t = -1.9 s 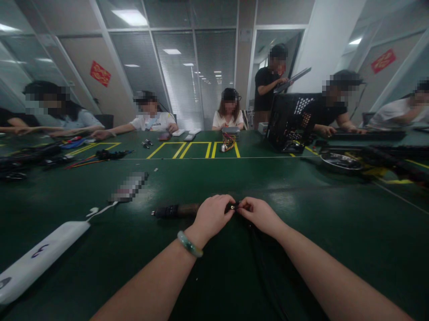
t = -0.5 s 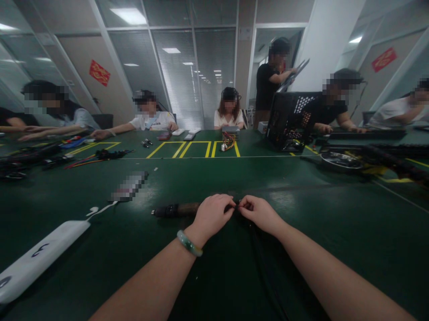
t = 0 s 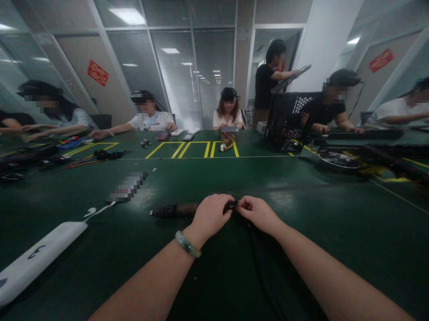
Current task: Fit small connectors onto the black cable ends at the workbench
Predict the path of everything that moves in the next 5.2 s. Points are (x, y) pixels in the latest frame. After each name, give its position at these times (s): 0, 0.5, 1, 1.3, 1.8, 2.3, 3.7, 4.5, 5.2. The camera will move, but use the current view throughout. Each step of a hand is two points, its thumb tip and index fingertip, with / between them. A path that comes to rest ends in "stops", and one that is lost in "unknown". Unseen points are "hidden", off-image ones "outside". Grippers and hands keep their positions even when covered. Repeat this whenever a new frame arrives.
black cable end with small metal connector: (235, 205) (234, 205) (233, 207) (233, 207) (233, 207) (234, 206) (236, 226) (234, 201) (233, 201)
left hand: (231, 210)/(234, 202) (231, 209)/(233, 203) (232, 210)/(233, 204) (231, 209)/(232, 207) (230, 209)/(232, 206) (230, 209)/(233, 207) (232, 233)/(237, 229) (234, 204)/(232, 200) (231, 203)/(231, 201)
right hand: (239, 209)/(238, 210) (238, 210)/(237, 211) (238, 210)/(237, 211) (238, 210)/(237, 210) (238, 210)/(237, 211) (238, 210)/(238, 210) (241, 229)/(242, 227) (237, 204)/(238, 205) (237, 204)/(237, 205)

